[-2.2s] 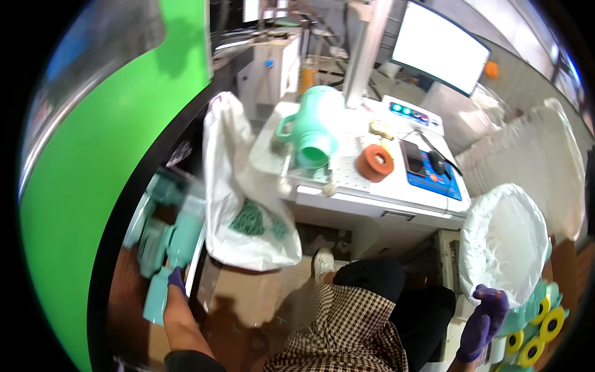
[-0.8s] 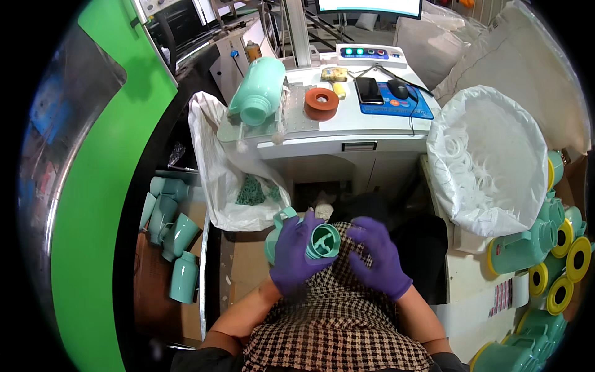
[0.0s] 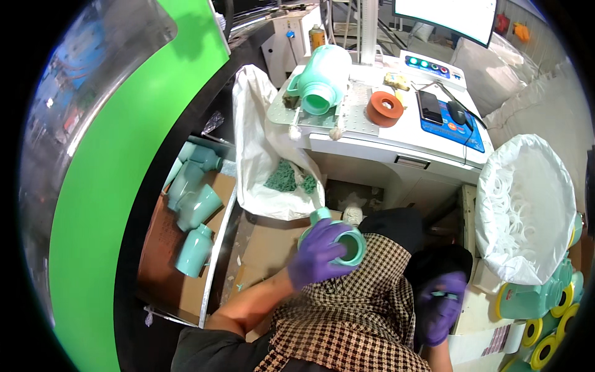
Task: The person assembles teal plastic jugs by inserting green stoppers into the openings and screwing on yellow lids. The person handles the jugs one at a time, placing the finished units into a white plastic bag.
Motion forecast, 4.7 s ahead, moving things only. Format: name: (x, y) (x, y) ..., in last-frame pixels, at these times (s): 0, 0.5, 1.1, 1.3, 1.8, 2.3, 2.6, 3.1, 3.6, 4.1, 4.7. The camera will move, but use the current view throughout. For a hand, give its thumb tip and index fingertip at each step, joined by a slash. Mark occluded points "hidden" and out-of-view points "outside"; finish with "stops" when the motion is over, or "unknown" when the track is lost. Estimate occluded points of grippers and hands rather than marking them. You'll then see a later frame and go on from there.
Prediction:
teal plastic jug: (332, 243) (342, 249) (361, 249) (359, 249) (355, 241) (363, 234) (367, 231) (423, 240) (420, 267) (424, 266) (416, 255)
white plastic ring: hidden hidden hidden (528, 202) (528, 198) (362, 251) hidden hidden hidden hidden hidden
red and white barcode sticker: hidden hidden hidden hidden hidden hidden hidden hidden (489, 343) (449, 276) (420, 235)
left hand: (353, 267)/(350, 248) (328, 272)/(316, 263) (351, 275)/(339, 264) (348, 270)/(337, 262) (342, 258)/(334, 225) (359, 268)/(365, 224) (370, 275)/(378, 240) (364, 279)/(380, 262) (357, 302)/(370, 311) (374, 298)/(389, 311) (359, 312)/(374, 312)
right hand: (437, 302)/(434, 296) (374, 204)/(381, 181) (506, 187)/(507, 191) (528, 194)/(526, 197) (525, 196)/(532, 199) (362, 269)/(360, 258) (360, 274)/(361, 262) (404, 301)/(407, 295) (484, 345)/(484, 349) (459, 276)/(457, 278) (448, 244)/(456, 241)

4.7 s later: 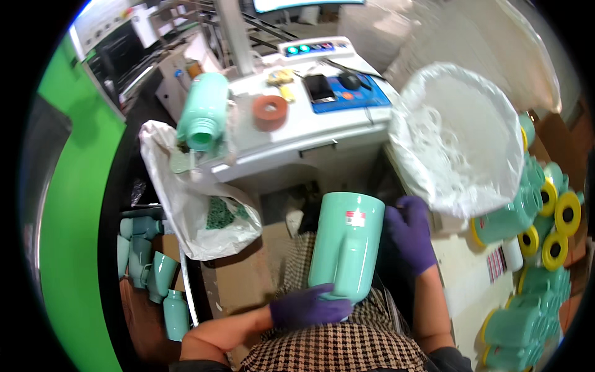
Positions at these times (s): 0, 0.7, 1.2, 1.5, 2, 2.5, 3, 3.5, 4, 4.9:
teal plastic jug: (204, 110) (207, 131) (388, 278) (351, 294) (345, 299) (314, 234) (343, 267) (379, 285) (365, 272) (459, 317)
teal plastic jug: (346, 246) (136, 206) (204, 109) (199, 110) (186, 122) stops
yellow screw lid: hidden hidden hidden hidden hidden outside outside (507, 304) (464, 288) (534, 357)
left hand: (328, 313)/(342, 309) (156, 267)/(129, 266) (226, 139)/(208, 123) (224, 140)/(198, 120) (299, 290)/(301, 245) (252, 210)/(251, 191) (278, 240)/(293, 228) (306, 248)/(319, 241) (267, 255)/(277, 243) (380, 262)/(394, 234)
right hand: (386, 215)/(396, 209) (245, 173)/(237, 164) (442, 278)/(445, 262) (393, 297)/(400, 277) (361, 319)/(368, 295) outside outside (481, 321)/(503, 292) (445, 282)/(432, 246) (448, 340)/(496, 297)

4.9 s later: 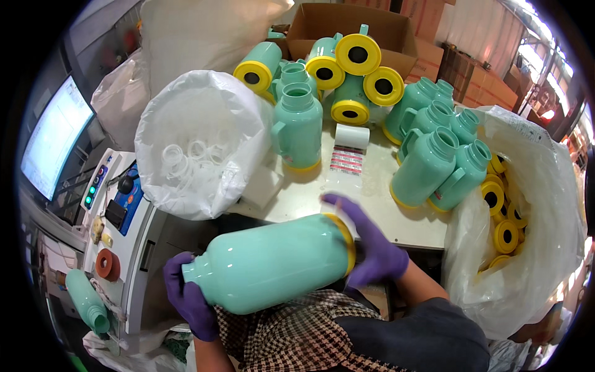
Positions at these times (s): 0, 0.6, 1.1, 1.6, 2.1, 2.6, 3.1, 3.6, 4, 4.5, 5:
teal plastic jug: (270, 263) (463, 205) hidden hidden hidden hidden (254, 311) stops
teal plastic jug: outside outside outside outside outside outside (181, 356) (165, 356) (159, 353) (148, 364) (150, 364)
yellow screw lid: (342, 243) (427, 221) hidden hidden hidden hidden hidden hidden hidden hidden hidden
small teal plastic sprue: hidden hidden hidden hidden hidden hidden (214, 342) (201, 333) hidden hidden hidden
left hand: (197, 279)/(191, 254) (338, 274)/(333, 234) (201, 352)/(196, 346) outside outside outside (184, 360)/(176, 348) (219, 332)/(175, 328) (233, 326)/(202, 308) (222, 320)/(199, 302) (227, 316)/(208, 299)
right hand: (333, 269)/(331, 198) (440, 225)/(471, 223) (328, 249)/(337, 229) (244, 274)/(233, 276) (247, 277)/(236, 277) (228, 361)/(206, 360) (218, 336)/(198, 327) (231, 332)/(203, 331) (249, 328)/(227, 321) (249, 316)/(224, 316) (263, 308)/(256, 305)

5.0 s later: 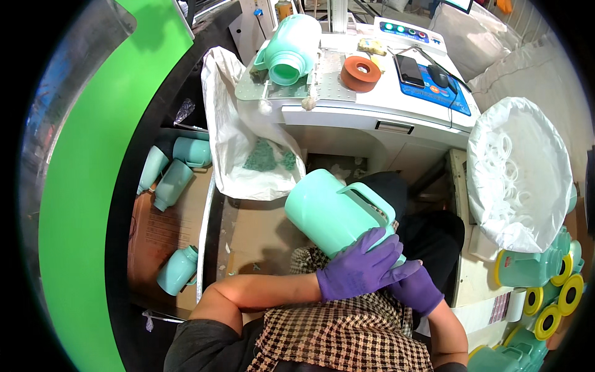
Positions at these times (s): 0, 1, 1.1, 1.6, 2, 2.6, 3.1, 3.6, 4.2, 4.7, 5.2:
teal plastic jug: (337, 214) (280, 243) (291, 240) (325, 224) (312, 215) (308, 209) (308, 212) (355, 204) (356, 226) (372, 234) (363, 221)
white plastic ring: hidden hidden hidden (508, 157) (368, 227) (338, 240) hidden hidden hidden hidden hidden
red and white barcode sticker: hidden hidden hidden hidden hidden hidden hidden hidden (499, 289) (409, 215) (375, 183)
left hand: (392, 265)/(422, 252) (298, 273)/(282, 262) (296, 259)/(284, 250) (328, 255)/(320, 241) (327, 236)/(313, 199) (336, 257)/(345, 210) (339, 261)/(350, 220) (316, 269)/(327, 263) (320, 278)/(331, 282) (340, 279)/(356, 287) (330, 288)/(346, 290)
right hand: (385, 282)/(387, 274) (314, 210)/(310, 183) (391, 206)/(397, 188) (506, 153)/(512, 153) (369, 249)/(365, 226) (339, 254)/(336, 244) (345, 258)/(338, 248) (447, 279)/(455, 274) (496, 291)/(499, 291) (422, 215)/(421, 218) (415, 178)/(435, 164)

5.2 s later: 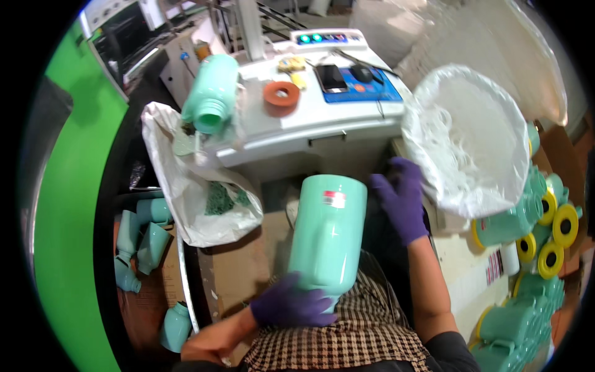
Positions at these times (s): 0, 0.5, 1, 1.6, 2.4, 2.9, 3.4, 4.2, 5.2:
teal plastic jug: (212, 92) (211, 93) (396, 272) (358, 280) (350, 210) (355, 238) (363, 246) (384, 247) (446, 291)
teal plastic jug: (327, 237) (156, 246) (211, 96) (201, 96) stops
yellow screw lid: hidden hidden hidden hidden outside outside outside (464, 262) (463, 284)
left hand: (315, 304)/(329, 303) (166, 307)/(147, 299) (230, 132)/(212, 115) (266, 141)/(235, 102) (310, 157)/(316, 147) (307, 196)/(321, 189) (300, 212)/(315, 204) (308, 223)/(322, 225) (400, 297)/(418, 247)
right hand: (370, 185)/(388, 167) (228, 134)/(221, 129) (457, 248)/(459, 253) (389, 276)/(396, 265) outside outside outside (462, 300)/(477, 262) (405, 328)/(475, 286)

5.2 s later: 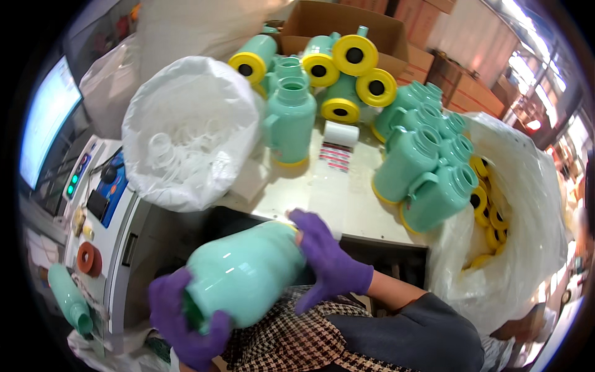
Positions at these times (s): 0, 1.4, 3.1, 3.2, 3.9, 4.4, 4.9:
teal plastic jug: (244, 274) hidden hidden hidden hidden hidden (389, 255)
teal plastic jug: outside outside outside outside outside outside (189, 368)
small teal plastic sprue: hidden hidden hidden hidden (237, 329) (143, 338) hidden
left hand: (218, 314)/(186, 274) outside (225, 344)/(192, 337) (225, 339)/(196, 333) (221, 329)/(198, 320) (230, 359)/(209, 361) (221, 367)/outside
right hand: (297, 303)/(297, 221) (237, 295)/(226, 290) (234, 355)/(210, 342) (239, 355)/(220, 340) (250, 345)/(232, 330) (176, 353)/(154, 350) (152, 236)/(144, 229)

